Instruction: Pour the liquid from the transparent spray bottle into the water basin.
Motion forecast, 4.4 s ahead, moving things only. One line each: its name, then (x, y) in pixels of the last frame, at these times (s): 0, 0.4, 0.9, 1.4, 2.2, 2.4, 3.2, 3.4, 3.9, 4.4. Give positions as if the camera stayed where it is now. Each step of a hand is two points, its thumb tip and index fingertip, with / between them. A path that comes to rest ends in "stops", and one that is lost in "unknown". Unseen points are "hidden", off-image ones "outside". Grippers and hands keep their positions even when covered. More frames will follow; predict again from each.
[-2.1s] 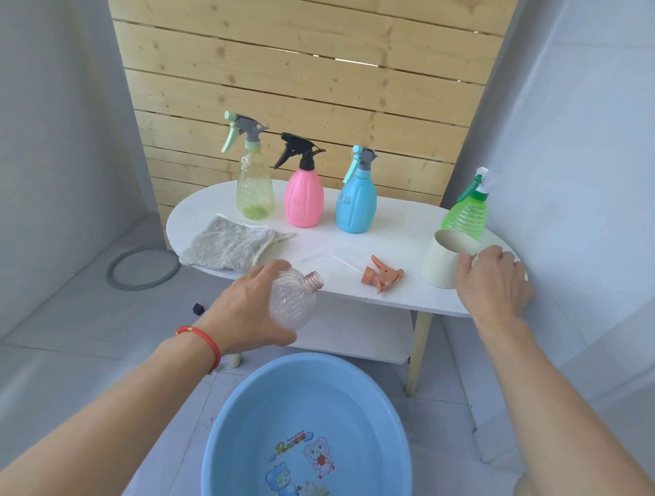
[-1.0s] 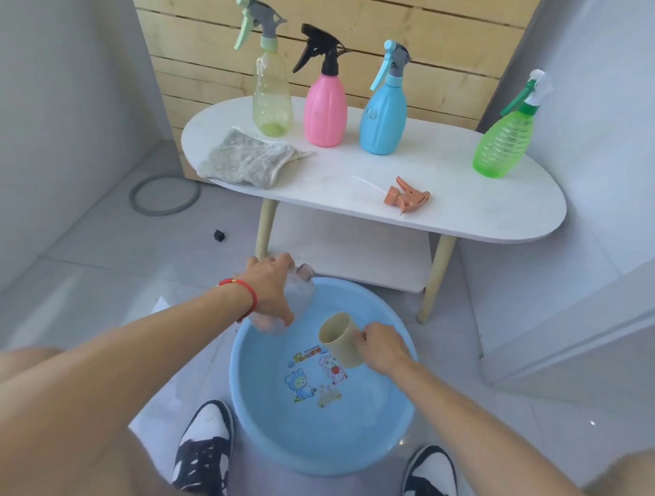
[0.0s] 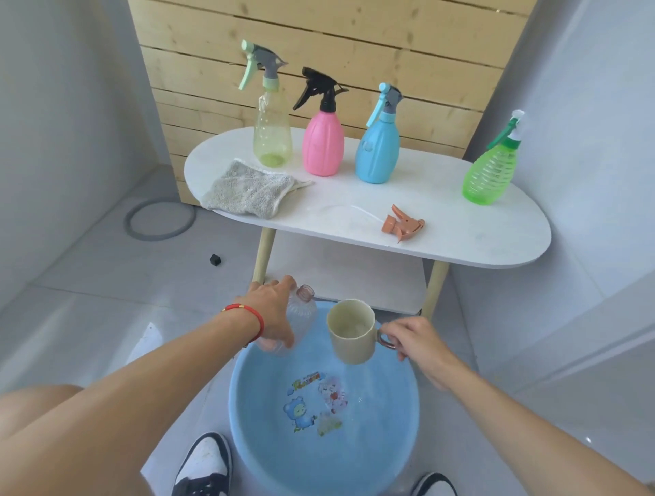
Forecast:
transparent ribbed bottle: (290, 317) (309, 323) (321, 334) (318, 337) (316, 342) (316, 344) (314, 349) (314, 350) (312, 350) (298, 340)
cream mug with metal ring handle: (352, 330) (378, 281) (372, 288) (371, 290) (372, 291) (373, 289) (370, 284) (366, 283) (363, 283) (358, 368)
left hand: (291, 344)/(292, 290) (309, 349)/(313, 292) (321, 359)/(328, 300) (318, 360)/(328, 301) (316, 364)/(326, 304) (315, 366)/(326, 307) (317, 371)/(325, 311) (316, 371)/(324, 312) (314, 370)/(318, 312) (302, 364)/(293, 315)
right hand: (384, 331)/(401, 343) (408, 279)/(445, 300) (399, 287)/(431, 305) (395, 287)/(423, 313) (392, 294)/(415, 314) (393, 292)/(414, 312) (389, 285)/(407, 308) (384, 286)/(403, 309) (384, 286)/(402, 312) (372, 384)/(363, 380)

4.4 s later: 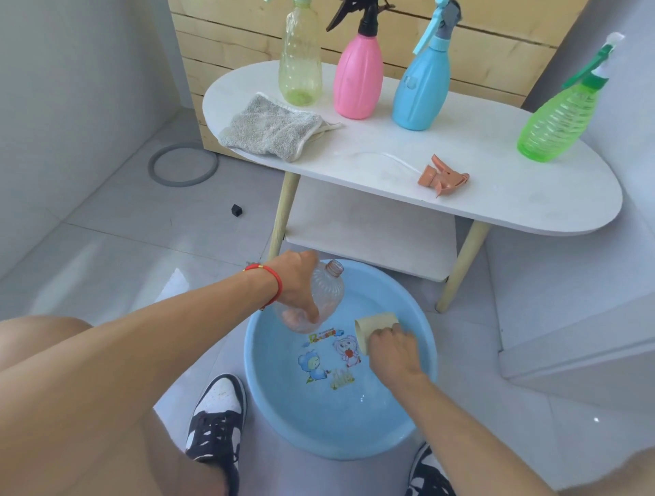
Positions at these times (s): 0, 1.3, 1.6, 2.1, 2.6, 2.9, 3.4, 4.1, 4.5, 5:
transparent ribbed bottle: (315, 296) (333, 289) (337, 293) (340, 295) (337, 301) (336, 304) (337, 306) (335, 310) stops
cream mug with metal ring handle: (376, 330) (407, 247) (401, 258) (394, 262) (399, 257) (403, 254) (402, 256) (402, 255) (399, 252) (394, 247)
left hand: (318, 320)/(311, 270) (329, 313)/(334, 257) (338, 318)/(340, 258) (336, 322)/(343, 260) (332, 324)/(342, 266) (332, 327)/(342, 269) (331, 331)/(341, 273) (331, 333)/(343, 275) stops
right hand: (388, 348)/(379, 343) (444, 246)/(483, 267) (441, 257)/(480, 274) (431, 258)/(466, 274) (433, 257)/(465, 275) (437, 256)/(466, 277) (434, 256)/(458, 284) (431, 252)/(448, 279) (428, 246)/(443, 279) (421, 247)/(435, 281)

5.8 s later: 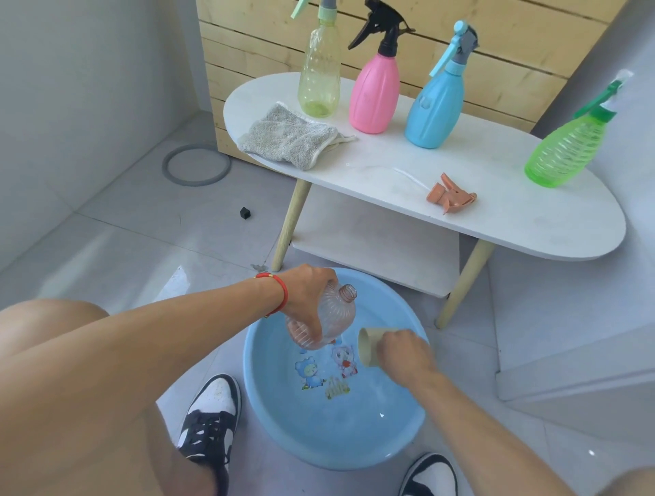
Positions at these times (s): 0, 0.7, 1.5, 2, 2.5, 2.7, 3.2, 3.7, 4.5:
transparent ribbed bottle: (326, 314) (322, 310) (342, 302) (342, 303) (339, 308) (339, 309) (337, 313) (338, 314) (332, 305)
cream mug with metal ring handle: (375, 347) (365, 343) (406, 266) (399, 265) (402, 265) (404, 266) (406, 261) (402, 256) (381, 323)
left hand: (322, 337)/(335, 283) (318, 334)/(328, 281) (340, 327)/(346, 267) (339, 329)/(346, 269) (337, 333)/(344, 273) (335, 333)/(344, 274) (333, 337)/(345, 279) (334, 336)/(346, 279) (329, 328)/(335, 269)
right hand: (395, 346)/(390, 349) (394, 343)/(397, 358) (443, 267)/(476, 292) (427, 270)/(453, 297) (429, 272)/(450, 298) (431, 270)/(449, 299) (436, 265)/(448, 297) (431, 265)/(443, 298) (403, 317)/(404, 340)

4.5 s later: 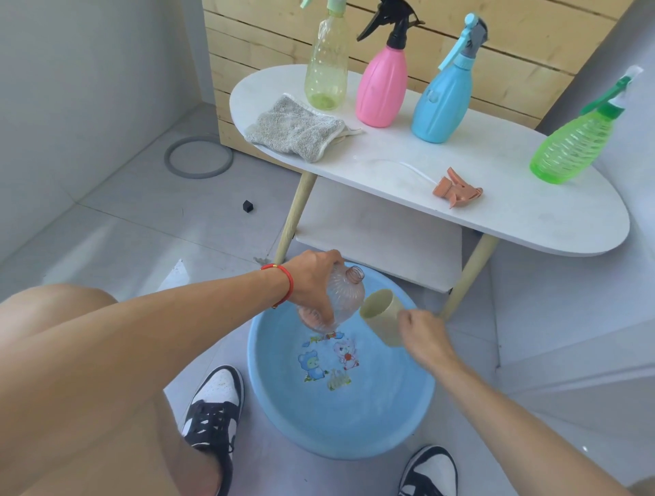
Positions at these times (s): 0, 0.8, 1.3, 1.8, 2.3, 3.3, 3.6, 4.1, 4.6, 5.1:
transparent ribbed bottle: (337, 298) (328, 285) (337, 289) (342, 292) (343, 299) (341, 302) (341, 303) (342, 302) (336, 293) (345, 280)
cream mug with metal ring handle: (385, 316) (366, 352) (403, 279) (397, 252) (397, 257) (400, 256) (400, 257) (401, 255) (401, 286) (419, 276)
left hand: (334, 320)/(340, 261) (330, 309)/(332, 252) (337, 308)/(343, 260) (342, 312)/(350, 259) (341, 320)/(353, 265) (339, 325)/(351, 270) (338, 326)/(351, 269) (338, 324)/(350, 269) (335, 317)/(343, 261) (347, 304)/(350, 246)
right hand: (407, 311)/(407, 333) (393, 346)/(400, 363) (440, 282)/(472, 301) (431, 256)/(464, 274) (427, 258)/(458, 280) (429, 260)/(448, 285) (430, 258)/(447, 286) (435, 261)/(463, 283) (420, 309)/(424, 321) (451, 285)/(464, 315)

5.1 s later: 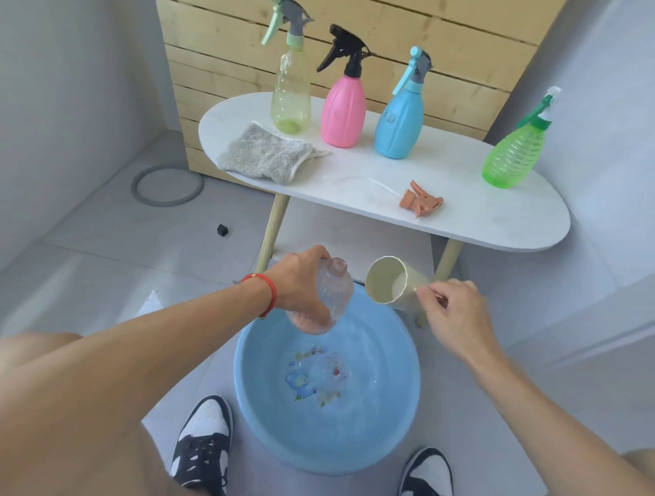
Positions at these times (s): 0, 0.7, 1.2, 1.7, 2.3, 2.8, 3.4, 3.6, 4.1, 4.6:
transparent ribbed bottle: (326, 295) (378, 257) (382, 241) (357, 238) (333, 247) (339, 257) (357, 270) (354, 273) (356, 275) (361, 277)
cream mug with metal ring handle: (395, 283) (504, 196) (506, 190) stops
orange spray head with tube: (421, 200) (421, 200) (418, 204) (461, 189) (475, 220) (439, 228) (390, 236) (386, 243) (388, 246) (397, 250)
left hand: (331, 318)/(329, 261) (374, 282)/(367, 227) (371, 270)/(367, 215) (356, 266)/(346, 211) (334, 276)/(327, 222) (334, 286)/(334, 232) (356, 297)/(360, 239) (354, 301)/(356, 245) (356, 300)/(359, 245) (359, 302)/(367, 245)
right hand: (425, 289)/(440, 315) (533, 208)/(518, 223) (415, 220)/(418, 186) (445, 188)/(447, 186) (462, 224)/(458, 209) (449, 216)/(431, 214) (383, 251)/(374, 236) (379, 258)/(366, 243) (373, 252)/(391, 249) (371, 258)/(390, 257)

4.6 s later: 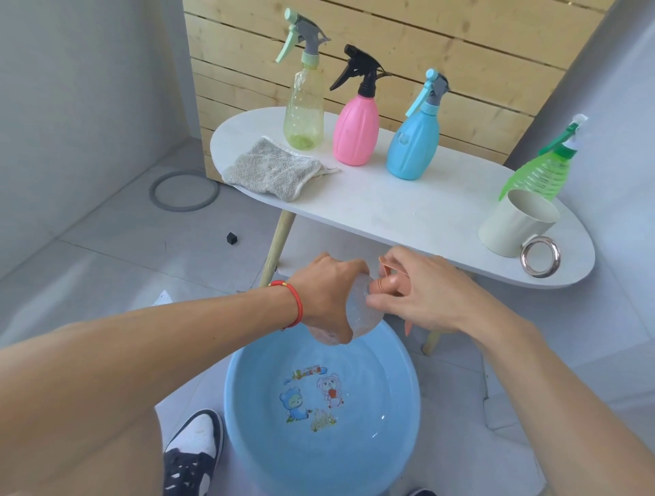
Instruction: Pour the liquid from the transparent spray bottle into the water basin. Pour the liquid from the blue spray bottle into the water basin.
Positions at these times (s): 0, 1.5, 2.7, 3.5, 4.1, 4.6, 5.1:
transparent ribbed bottle: (353, 308) (415, 230) (473, 166) stops
orange spray head with tube: (393, 282) (470, 161) (514, 118) stops
blue plastic bottle: (412, 145) (412, 145) (412, 145) (443, 145) (351, 229) (339, 227) (347, 229)
blue and grey spray head: (434, 87) (434, 87) (434, 87) (471, 102) (423, 237) (406, 224) (414, 229)
left hand: (354, 330)/(368, 270) (432, 250)/(426, 198) (466, 171)/(469, 141) (456, 168)/(428, 137) (321, 257)/(348, 207) (319, 261)/(336, 208) (327, 268)/(341, 215)
right hand: (368, 287)/(389, 286) (521, 216)/(486, 230) (562, 207)/(563, 188) (516, 182)/(519, 173) (394, 239)/(401, 241) (402, 196)/(379, 207) (413, 232)/(389, 228)

